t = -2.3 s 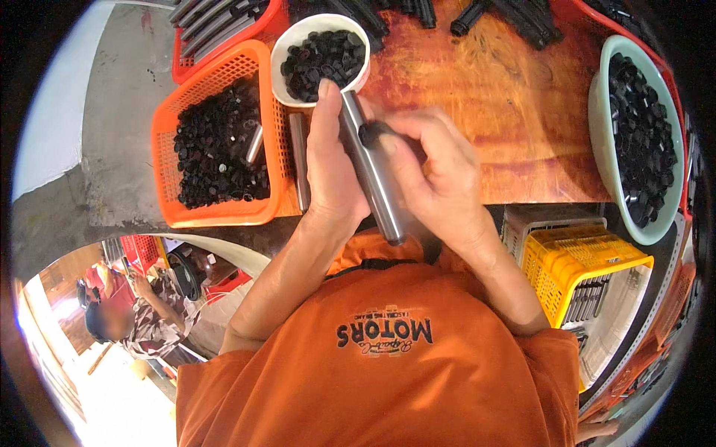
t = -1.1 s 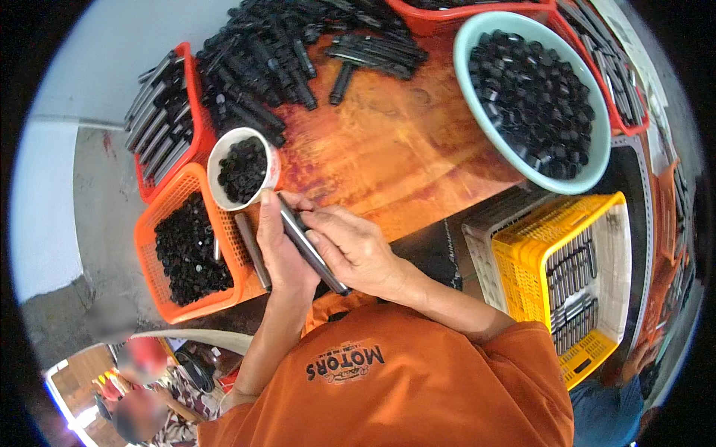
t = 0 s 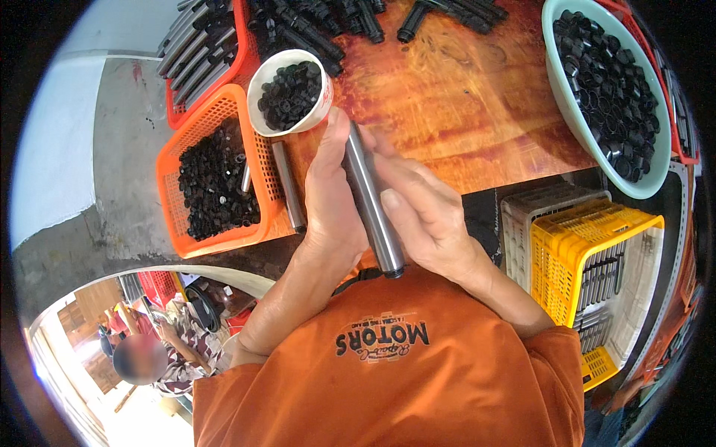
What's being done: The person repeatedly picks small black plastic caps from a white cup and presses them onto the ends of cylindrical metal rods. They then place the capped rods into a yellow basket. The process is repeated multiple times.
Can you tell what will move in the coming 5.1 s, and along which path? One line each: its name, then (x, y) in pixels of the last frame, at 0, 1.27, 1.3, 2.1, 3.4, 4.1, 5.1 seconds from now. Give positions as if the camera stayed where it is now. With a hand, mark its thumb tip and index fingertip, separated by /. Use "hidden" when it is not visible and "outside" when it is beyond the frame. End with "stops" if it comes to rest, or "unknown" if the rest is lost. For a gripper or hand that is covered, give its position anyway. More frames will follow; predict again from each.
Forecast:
silver metal tube: (373, 201) (446, 209) (448, 210) (440, 203) (452, 209) stops
left hand: (327, 116)/(363, 145) (438, 165)/(435, 168) (441, 167)/(436, 168) (444, 173)/(426, 161) (463, 126)/(456, 93) (461, 122)/(458, 90) (457, 134)/(475, 96)
right hand: (385, 196)/(380, 164) (448, 222)/(446, 187) (450, 220)/(446, 188) (438, 213)/(439, 224) (430, 221)/(426, 227) (442, 208)/(439, 225) (437, 219)/(437, 226)

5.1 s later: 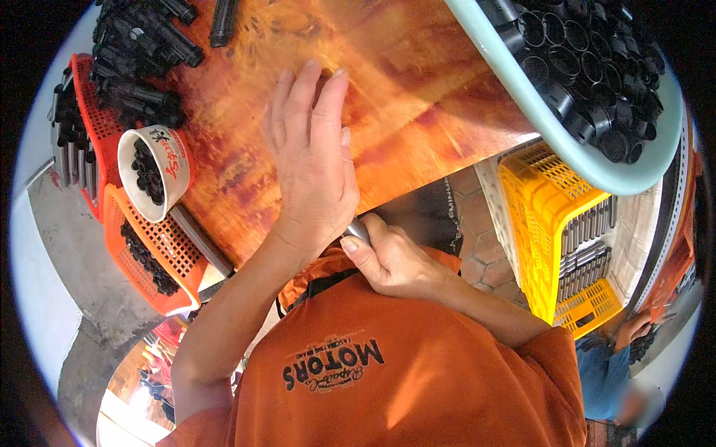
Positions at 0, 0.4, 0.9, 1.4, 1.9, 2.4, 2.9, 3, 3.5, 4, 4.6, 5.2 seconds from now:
silver metal tube: (357, 232) (352, 222) (342, 224) (309, 192) (262, 246) (229, 270) (227, 271) (226, 272) (228, 269) (237, 270) (244, 279) (240, 291)
small black oval cap: hidden hidden hidden (311, 169) (274, 188) (245, 204) hidden hidden hidden (209, 268) (211, 270) (220, 270)
left hand: (336, 133)/(340, 73) (334, 121)/(332, 62) (328, 126)/(298, 73) (216, 183)/(230, 142) (182, 186)/(222, 175) (169, 235)/(196, 225) (174, 236)/(203, 223) (172, 234)/(202, 221) (170, 221)/(203, 216) (169, 223)/(198, 223) (175, 234)/(207, 233) (174, 244)/(199, 236)
right hand: (345, 241)/(360, 232) (343, 226)/(360, 228) (343, 234)/(365, 224) (313, 230)/(341, 197) (289, 215)/(297, 193) (271, 205)/(261, 183) (266, 164)/(255, 149) (260, 167)/(248, 151) (214, 232)/(219, 227) (233, 259)/(230, 250) (235, 259)/(229, 252) (245, 260)/(237, 253)

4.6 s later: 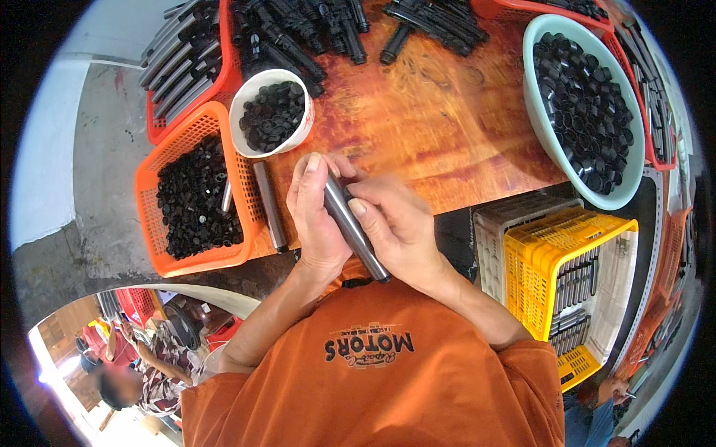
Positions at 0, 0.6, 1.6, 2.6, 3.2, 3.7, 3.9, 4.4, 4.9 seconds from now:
silver metal tube: (351, 226) (352, 229) (343, 242) (431, 229) (425, 218) (436, 220) stops
small black oval cap: (348, 194) (350, 201) (340, 210) hidden hidden hidden hidden hidden hidden
left hand: (308, 160)/(334, 176) (314, 163)/(334, 171) (315, 165)/(336, 175) (431, 197)/(422, 185) (430, 195)/(414, 180) (446, 141)/(449, 101) (439, 142)/(447, 102) (439, 146)/(451, 108) (441, 145)/(452, 113)
right hand: (356, 203)/(356, 194) (360, 209)/(358, 200) (359, 237)/(351, 211) (433, 243)/(429, 215) (428, 232)/(427, 238) (429, 229)/(429, 239) (426, 231)/(425, 240) (418, 236)/(415, 242) (421, 234)/(418, 241)

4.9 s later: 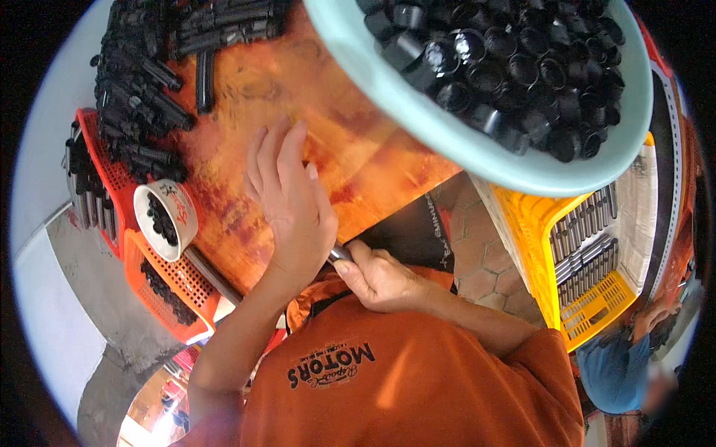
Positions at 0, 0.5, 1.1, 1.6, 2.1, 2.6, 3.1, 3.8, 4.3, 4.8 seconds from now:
silver metal tube: (339, 256) (334, 249) (342, 257) (313, 242) (256, 264) (250, 288) (259, 283) (255, 286) (245, 286) (262, 284)
small black oval cap: hidden hidden hidden (330, 218) (258, 190) (194, 165) hidden hidden (184, 162) (184, 162)
left hand: (307, 169)/(297, 125) (308, 164)/(300, 115) (315, 177)/(312, 122) (250, 174)/(214, 144) (218, 232)/(228, 215) (217, 259)/(231, 241) (226, 255)/(240, 236) (218, 255)/(236, 240) (203, 250)/(221, 241) (213, 241)/(232, 230)
right hand: (338, 265)/(351, 259) (334, 258)/(348, 255) (343, 261)/(358, 259) (314, 258)/(345, 244) (315, 243)/(311, 208) (175, 177)/(176, 168) (188, 215)/(175, 200) (172, 217)/(168, 207) (251, 255)/(242, 245) (259, 265)/(246, 248)

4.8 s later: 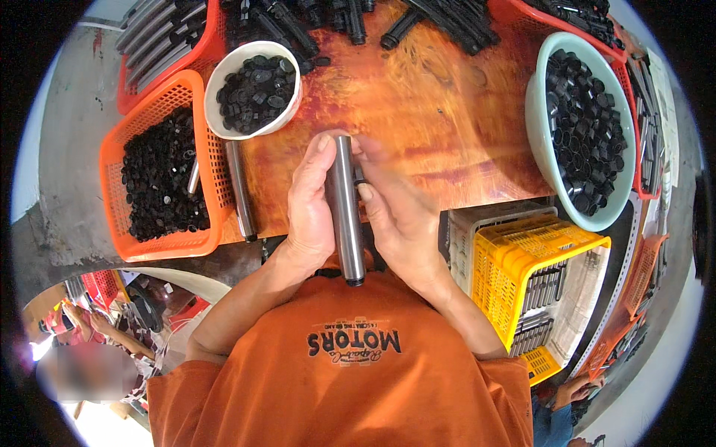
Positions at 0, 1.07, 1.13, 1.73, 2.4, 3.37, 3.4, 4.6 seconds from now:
silver metal tube: (347, 210) (354, 214) (354, 215) (347, 215) (353, 218) (377, 218) (380, 218) (402, 216)
small black oval cap: (359, 175) (364, 185) (362, 186) (351, 190) (357, 193) (379, 196) (382, 196) hidden
left hand: (325, 140)/(352, 144) (324, 152)/(357, 149) (326, 152)/(357, 150) (309, 149)/(348, 148) (321, 154)/(357, 152) (365, 159)/(379, 156) (371, 159)/(382, 156) (411, 190)/(391, 170)
right hand: (366, 189)/(365, 166) (369, 199)/(364, 188) (369, 198)/(364, 189) (362, 223)/(352, 190) (371, 224)/(358, 191) (372, 249)/(383, 194) (375, 248)/(384, 195) (407, 233)/(407, 223)

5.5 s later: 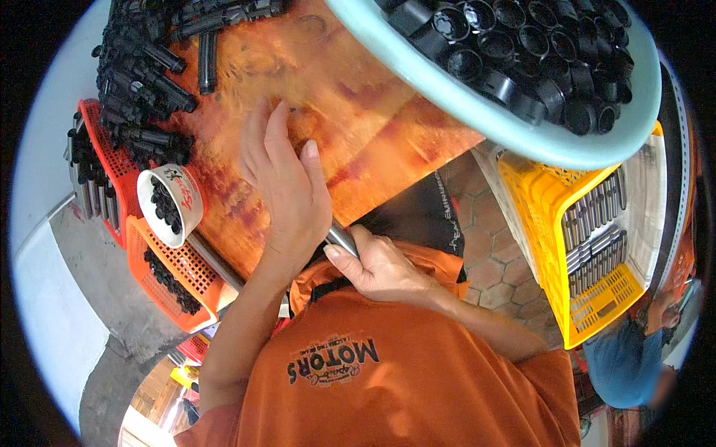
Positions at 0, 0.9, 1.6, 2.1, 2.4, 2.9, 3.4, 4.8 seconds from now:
silver metal tube: (341, 239) (324, 226) (283, 218) (233, 222) (248, 236) (269, 223) (260, 233) (264, 251)
small black oval cap: hidden (311, 206) (277, 212) (256, 216) (245, 218) (255, 219) (266, 220) (277, 245)
left hand: (309, 146)/(284, 107) (239, 165)/(217, 135) (277, 214)/(270, 197) (238, 228)/(255, 216) (253, 244)/(255, 222) (281, 241)/(281, 210) (271, 253)/(272, 216) (274, 281)/(275, 232)
right hand: (329, 251)/(350, 244) (334, 254)/(352, 223) (309, 245)/(295, 220) (299, 151)/(288, 100) unknown

